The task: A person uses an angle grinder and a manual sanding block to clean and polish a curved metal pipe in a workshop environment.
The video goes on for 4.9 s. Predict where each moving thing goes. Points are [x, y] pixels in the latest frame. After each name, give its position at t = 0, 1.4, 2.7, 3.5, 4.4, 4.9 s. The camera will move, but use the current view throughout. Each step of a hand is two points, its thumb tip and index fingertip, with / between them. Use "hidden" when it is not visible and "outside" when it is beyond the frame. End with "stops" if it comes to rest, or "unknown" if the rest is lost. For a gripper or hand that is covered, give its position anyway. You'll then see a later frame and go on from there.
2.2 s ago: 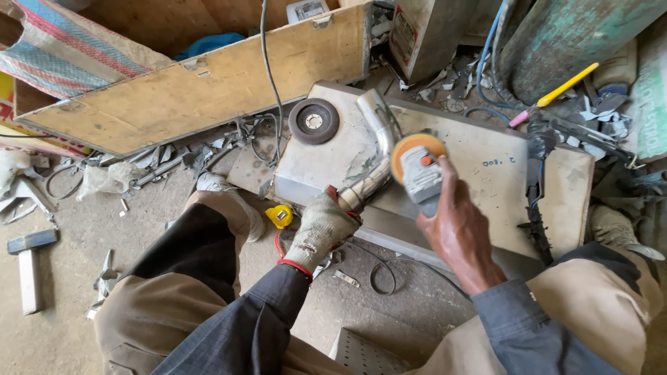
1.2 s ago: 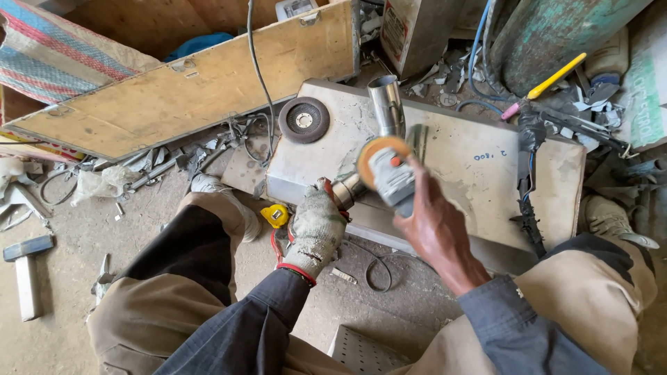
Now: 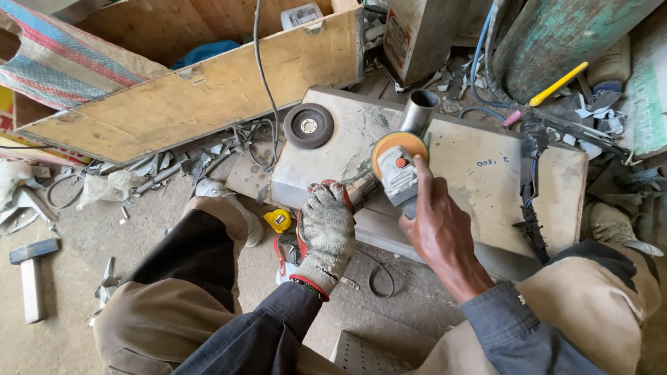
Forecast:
angle grinder with orange disc: [404, 185] [421, 192] [422, 185] [438, 188] [415, 189] [420, 181]
curved shiny metal pipe: [401, 151] [408, 166] [407, 166] [404, 181] [411, 172] [396, 186]
left hand: [345, 206]/[330, 188] [364, 206]/[343, 187] [347, 210]/[338, 196] [381, 231]/[361, 207] [377, 231]/[363, 214] [377, 226]/[360, 207]
right hand: [413, 217]/[419, 160] [431, 224]/[436, 168] [434, 215]/[438, 152] [444, 218]/[455, 157] [428, 219]/[425, 159] [433, 209]/[430, 150]

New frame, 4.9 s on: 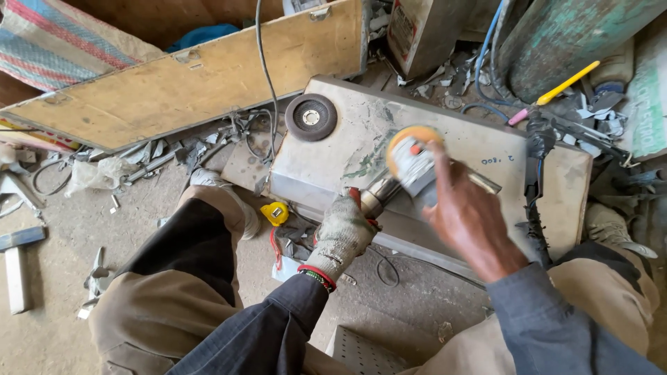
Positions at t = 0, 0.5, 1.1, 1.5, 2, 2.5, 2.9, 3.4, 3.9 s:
angle grinder with orange disc: [422, 177] [401, 191] [410, 179] [424, 176] [418, 178] [400, 187] [421, 164] [421, 187] [437, 178]
curved shiny metal pipe: [396, 181] [420, 169] [390, 184] [392, 180] [387, 170] [417, 158] [361, 143] [357, 163] [367, 150]
left hand: [376, 222]/[359, 202] [366, 219]/[350, 196] [376, 225]/[352, 197] [375, 223]/[351, 198] [383, 225]/[369, 216] [380, 227]/[364, 215] [341, 195]/[325, 176] [345, 192]/[332, 169] [332, 177]/[331, 150]
right hand: [435, 207]/[433, 146] [420, 216]/[417, 156] [425, 208]/[422, 149] [434, 207]/[438, 147] [431, 209]/[429, 148] [422, 213]/[411, 150] [421, 197]/[436, 129] [421, 215]/[449, 148] [428, 208]/[466, 141]

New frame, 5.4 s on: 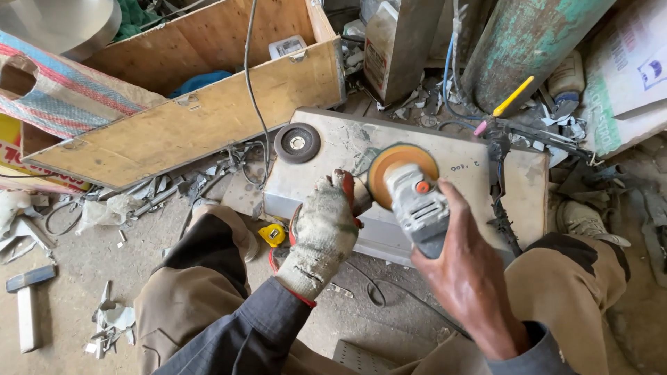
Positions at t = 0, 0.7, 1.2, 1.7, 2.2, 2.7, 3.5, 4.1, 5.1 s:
angle grinder with orange disc: [425, 219] [423, 218] [433, 206] [429, 206] [427, 215] [455, 188] [401, 216] [403, 225] [416, 183]
curved shiny metal pipe: [362, 193] [362, 198] [380, 189] [382, 191] [378, 177] [392, 177] [386, 167] [386, 162] [382, 176]
left hand: [354, 222]/[344, 183] [341, 213]/[342, 185] [334, 205]/[340, 179] [340, 208]/[344, 181] [336, 207]/[340, 183] [346, 216]/[341, 195] [354, 237]/[338, 207] [353, 224]/[338, 197] [354, 221]/[339, 205]
right hand: [419, 248]/[448, 183] [418, 252]/[443, 181] [426, 241]/[453, 175] [422, 244]/[450, 177] [421, 245]/[445, 184] [445, 209]/[474, 156] [409, 240]/[417, 193] [407, 243]/[418, 195] [423, 213]/[429, 158]

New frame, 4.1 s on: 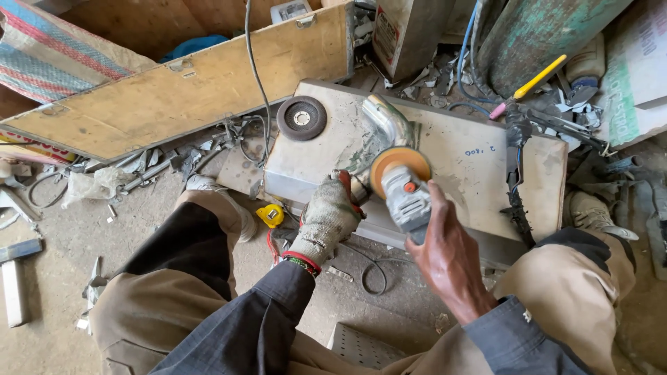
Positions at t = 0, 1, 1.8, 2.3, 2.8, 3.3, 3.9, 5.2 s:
angle grinder with orange disc: [413, 213] [429, 168] [413, 183] [403, 191] [411, 190] [413, 184] [399, 194] [468, 178]
curved shiny metal pipe: [396, 144] [391, 158] [389, 152] [404, 140] [415, 143] [405, 143] [395, 147] [380, 151]
left hand: [358, 209]/[343, 180] [359, 205]/[342, 188] [357, 212]/[342, 184] [360, 211]/[340, 183] [348, 206]/[339, 177] [360, 217]/[340, 182] [359, 214]/[337, 184] [328, 203]/[347, 189]
right hand: [416, 231]/[431, 181] [434, 200]/[446, 142] [427, 212]/[429, 157] [420, 219]/[421, 162] [423, 220]/[426, 160] [426, 211]/[430, 155] [412, 219]/[418, 164] [457, 202]/[490, 143]

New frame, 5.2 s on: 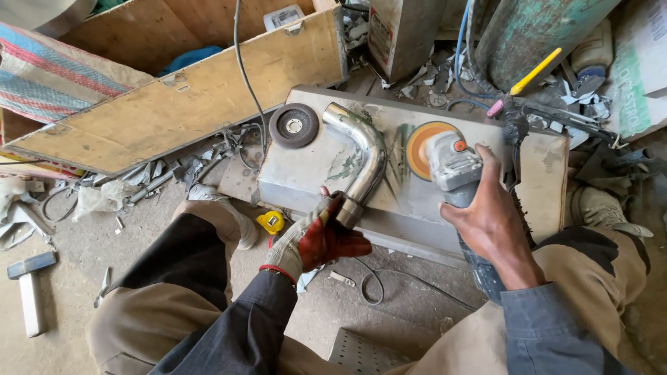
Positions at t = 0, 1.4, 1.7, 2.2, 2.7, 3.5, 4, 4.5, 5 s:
angle grinder with orange disc: [461, 182] [396, 192] [393, 190] [386, 198] [398, 184] [382, 201] [400, 180] [392, 172] [380, 195]
curved shiny metal pipe: [374, 156] [391, 158] [404, 158] [409, 163] [398, 168] [410, 172] [388, 177] [376, 185] [405, 161]
left hand: [322, 211]/[343, 195] [348, 196]/[328, 187] [354, 216]/[337, 193] [348, 214]/[330, 194] [351, 213]/[326, 184] [359, 227]/[331, 197] [364, 223]/[348, 206] stops
right hand: [449, 208]/[482, 145] [411, 221]/[412, 162] [407, 220]/[407, 160] [401, 223]/[398, 162] [411, 213]/[409, 153] [403, 219]/[399, 167] [412, 208]/[409, 154] [406, 202]/[403, 144] [397, 216]/[390, 162]

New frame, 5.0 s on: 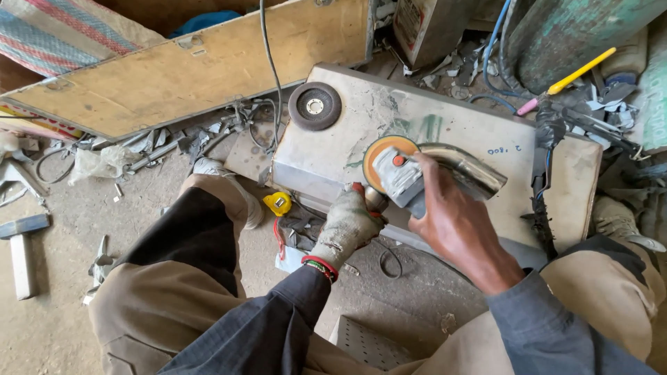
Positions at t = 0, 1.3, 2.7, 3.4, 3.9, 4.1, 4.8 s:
angle grinder with orange disc: [406, 186] [472, 150] [463, 174] [444, 192] [473, 177] [463, 187] [498, 179]
curved shiny metal pipe: [429, 153] [393, 136] [380, 146] [367, 158] [394, 159] [389, 161] [427, 171]
left hand: [382, 212]/[363, 193] [359, 176]/[346, 165] [358, 189]/[349, 153] [344, 176]/[348, 139] [353, 175]/[354, 153] [349, 183]/[359, 157] [363, 195]/[354, 162]
right hand: [423, 210]/[421, 153] [460, 188]/[498, 111] [449, 213]/[489, 138] [441, 230]/[477, 151] [455, 221]/[499, 144] [452, 226]/[498, 154] [473, 210]/[523, 146]

